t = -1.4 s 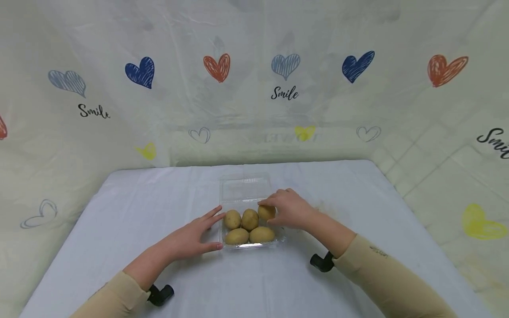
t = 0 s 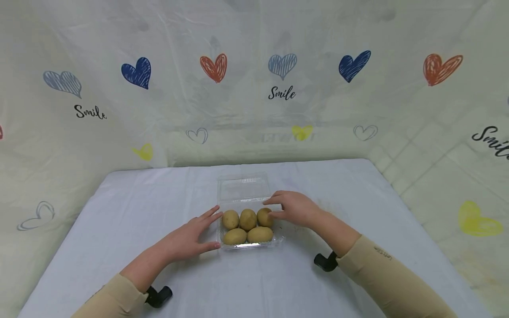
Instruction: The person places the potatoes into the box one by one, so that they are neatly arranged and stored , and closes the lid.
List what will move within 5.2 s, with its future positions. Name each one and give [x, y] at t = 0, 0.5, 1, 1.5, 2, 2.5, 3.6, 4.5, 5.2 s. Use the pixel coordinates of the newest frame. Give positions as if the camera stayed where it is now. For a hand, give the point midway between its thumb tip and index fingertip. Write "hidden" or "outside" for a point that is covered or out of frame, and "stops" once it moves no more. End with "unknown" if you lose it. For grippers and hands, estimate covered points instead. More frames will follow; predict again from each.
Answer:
clear plastic box with hinged lid: [247, 212] [247, 212] [247, 212] [247, 212] [247, 207] [246, 210] [247, 222] stops
left hand: [228, 229] [223, 213] [226, 209] [226, 205] [226, 203] [225, 201] [224, 218] [227, 228] [226, 228]
right hand: [273, 211] [283, 204] [280, 204] [278, 203] [280, 200] [283, 199] [287, 211] [285, 220] [284, 221]

